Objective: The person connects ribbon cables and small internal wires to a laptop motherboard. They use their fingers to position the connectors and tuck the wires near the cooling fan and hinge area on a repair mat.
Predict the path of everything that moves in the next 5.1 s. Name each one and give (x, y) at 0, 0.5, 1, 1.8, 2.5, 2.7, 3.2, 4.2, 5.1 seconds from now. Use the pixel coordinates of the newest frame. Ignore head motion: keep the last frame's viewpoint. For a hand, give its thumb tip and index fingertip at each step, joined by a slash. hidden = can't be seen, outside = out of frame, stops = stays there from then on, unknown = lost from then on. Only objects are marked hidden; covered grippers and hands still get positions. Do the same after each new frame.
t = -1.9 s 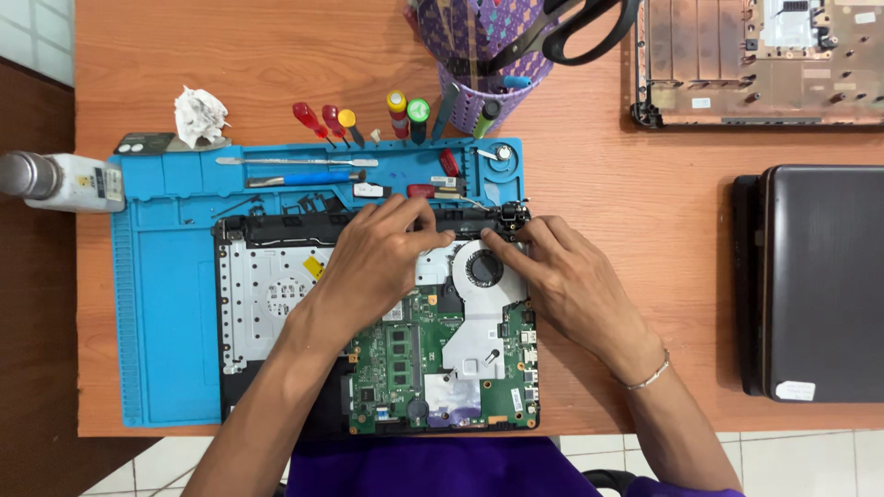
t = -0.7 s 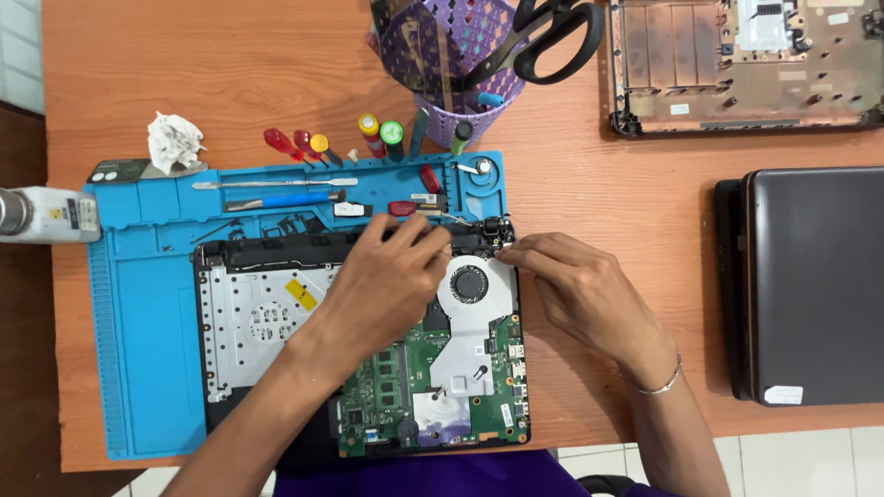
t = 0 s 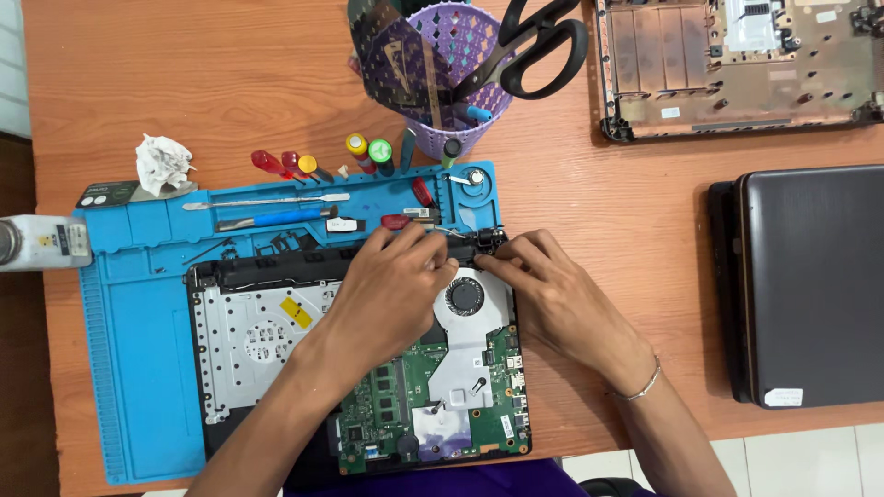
black cable with white connector: hidden hidden (375, 286) (375, 286) (392, 276) (402, 277) (410, 266) hidden (417, 288)
left hand: (431, 284)/(448, 271) (440, 292)/(470, 254) (464, 293)/(480, 264) (475, 297)/(471, 286) (380, 274)/(397, 253) (401, 299)/(402, 267) (378, 274)/(397, 254) (400, 299)/(413, 268) (405, 311)/(410, 295)
right hand: (529, 304)/(482, 257) (525, 250)/(521, 243) (507, 255)/(507, 260) (518, 248)/(507, 257) (507, 251)/(511, 256) (506, 252)/(512, 238) (470, 296)/(430, 261) (473, 302)/(432, 259) (471, 291)/(422, 261)

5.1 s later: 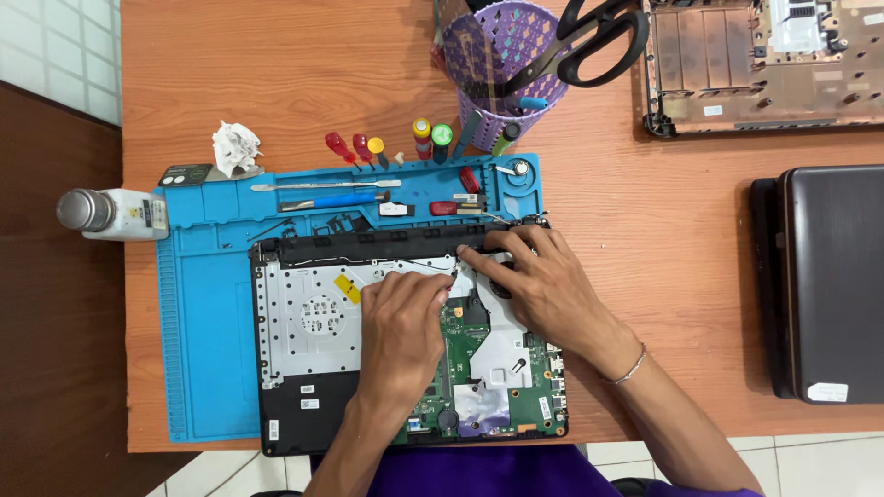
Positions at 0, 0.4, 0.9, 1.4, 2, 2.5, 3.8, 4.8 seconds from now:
left hand: (443, 296)/(448, 280) (433, 283)/(435, 265) (419, 277)/(431, 267) (431, 265)/(433, 261) (437, 299)/(442, 286) (452, 292)/(449, 280) (452, 304)/(446, 285) (455, 309)/(449, 292)
right hand: (507, 280)/(461, 248) (511, 285)/(454, 265) (516, 285)/(456, 272) (511, 288)/(461, 272) (512, 289)/(459, 269) (510, 291)/(465, 268) (472, 306)/(464, 295) (484, 297)/(468, 281)

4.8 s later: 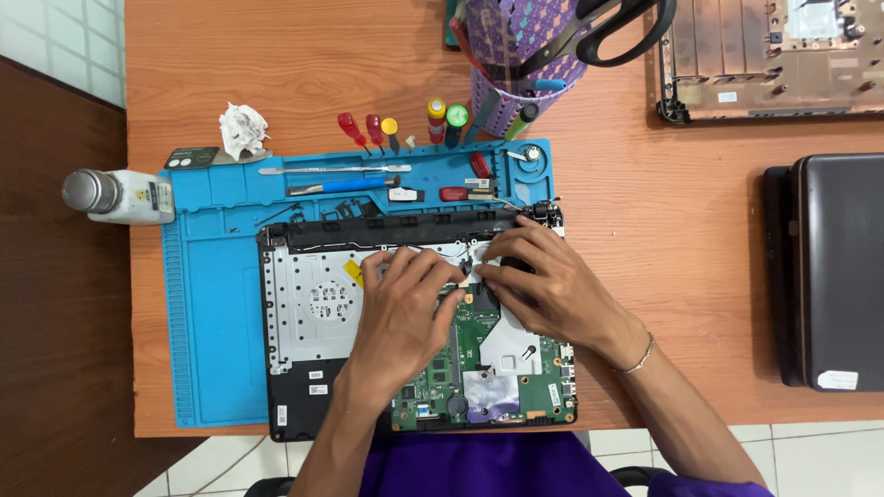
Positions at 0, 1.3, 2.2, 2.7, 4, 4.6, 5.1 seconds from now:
left hand: (462, 298)/(457, 281) (456, 281)/(451, 279) (458, 279)/(454, 280) (456, 280)/(454, 280) (452, 297)/(450, 288) stops
right hand: (492, 287)/(477, 270) (490, 288)/(470, 266) (492, 287)/(472, 265) (476, 305)/(468, 279) (470, 299)/(466, 281) stops

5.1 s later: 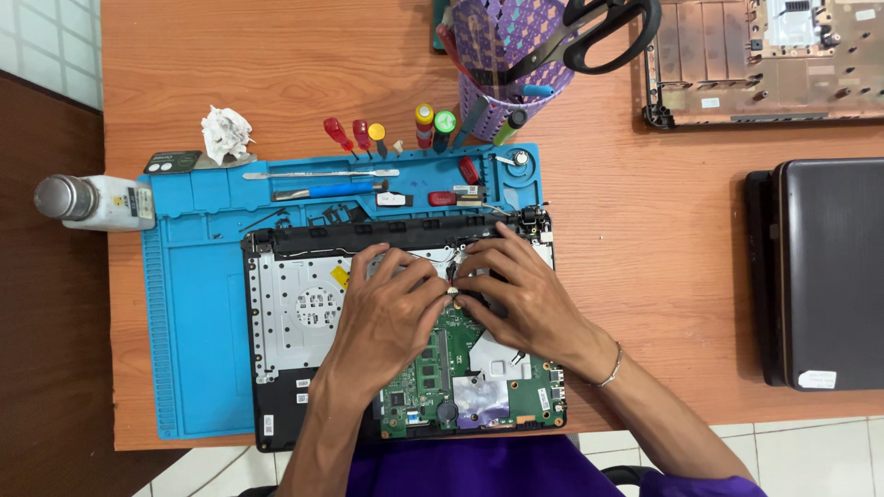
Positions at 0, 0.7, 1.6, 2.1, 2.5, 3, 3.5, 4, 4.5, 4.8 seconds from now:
left hand: (446, 303)/(443, 294) (445, 301)/(444, 276) (446, 301)/(440, 276) (447, 298)/(442, 277) (445, 301)/(440, 281) (446, 301)/(443, 287) (445, 303)/(443, 288) (445, 306)/(443, 286) (442, 301)/(440, 288) (444, 301)/(438, 292)
right hand: (462, 303)/(460, 288) (458, 303)/(457, 280) (459, 306)/(458, 287) (460, 303)/(460, 290) (459, 304)/(458, 287) (460, 305)/(458, 286) (484, 270)/(476, 242) (488, 276)/(472, 240) (467, 310)/(460, 280) (463, 306)/(454, 285)

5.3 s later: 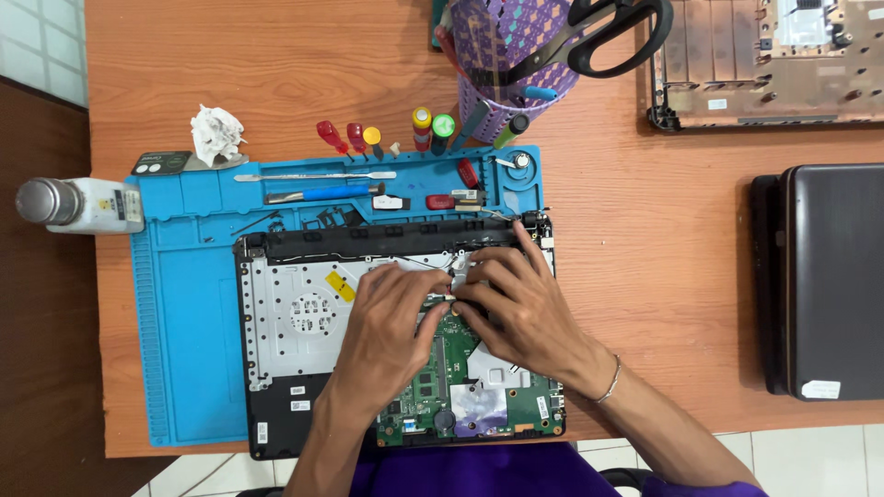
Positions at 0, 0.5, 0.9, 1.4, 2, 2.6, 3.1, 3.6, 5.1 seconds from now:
thin black and white antenna wires: (421, 264) (421, 264) (424, 265) (415, 259) (420, 260) (418, 271) (416, 280) (410, 279) (392, 282)
left hand: (447, 310)/(443, 284) (444, 311)/(441, 278) (335, 288)/(337, 263) (379, 296)/(383, 257) (367, 298)/(398, 252) (382, 311)/(418, 269) (383, 295)/(411, 264) (360, 289)/(386, 259) (331, 285)/(361, 250)
right hand: (461, 310)/(459, 294) (460, 311)/(454, 285) (456, 300)/(451, 276) (448, 276)/(448, 262) (450, 281)/(449, 271) (454, 300)/(452, 290) (443, 306)/(442, 300) (438, 305)/(437, 301) (426, 313)/(431, 307)

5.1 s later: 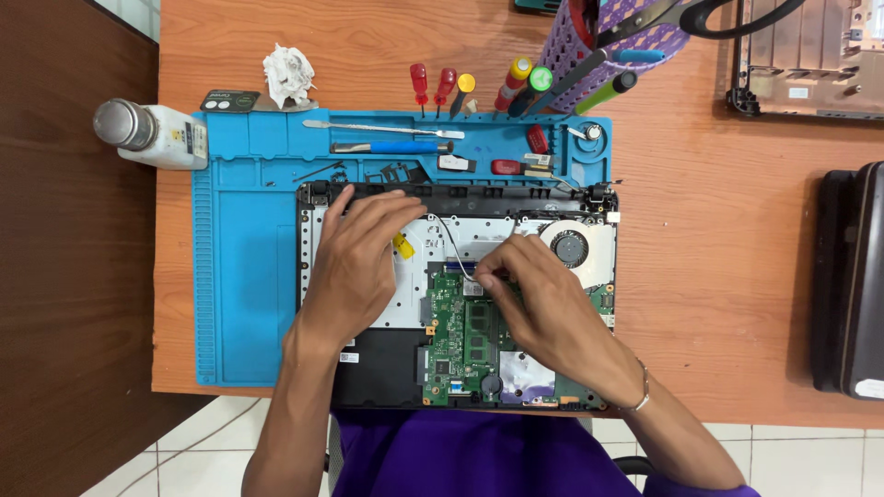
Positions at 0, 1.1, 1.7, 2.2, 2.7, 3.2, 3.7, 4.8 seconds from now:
thin black and white antenna wires: (452, 244) (432, 259) (432, 243) stops
left hand: (383, 243)/(418, 210) (400, 256)/(434, 237) (435, 288)/(440, 272) (435, 284)/(437, 278) (439, 286)/(445, 276) (438, 283)/(442, 275) (427, 286)/(440, 272) (427, 289)/(447, 271)
right hand: (482, 281)/(488, 275) (447, 300)/(447, 290) (463, 292)/(462, 282) (488, 278)/(484, 266) (479, 289)/(484, 270) (484, 294)/(478, 281) (489, 301)/(467, 279) (496, 307)/(466, 279)

